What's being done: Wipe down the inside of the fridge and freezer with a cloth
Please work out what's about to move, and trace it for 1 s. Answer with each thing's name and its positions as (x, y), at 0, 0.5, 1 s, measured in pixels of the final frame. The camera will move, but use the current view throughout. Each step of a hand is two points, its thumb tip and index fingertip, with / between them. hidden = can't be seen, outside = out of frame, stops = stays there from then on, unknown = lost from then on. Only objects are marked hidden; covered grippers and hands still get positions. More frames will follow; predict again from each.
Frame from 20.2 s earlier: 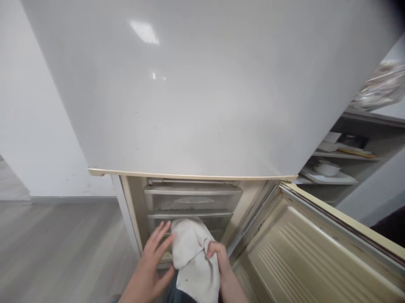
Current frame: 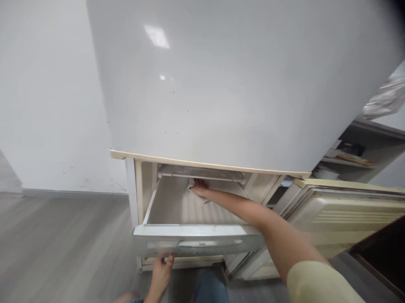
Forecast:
white cleaning cloth: (193, 186) (202, 186) (210, 186)

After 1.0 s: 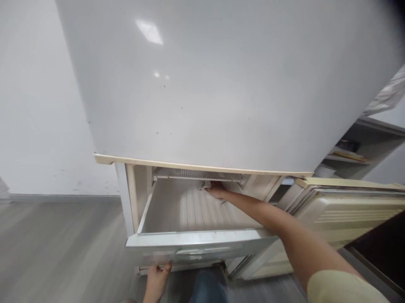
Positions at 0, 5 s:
white cleaning cloth: (208, 186) (190, 225)
right hand: (204, 188)/(208, 181) (199, 230)/(196, 245)

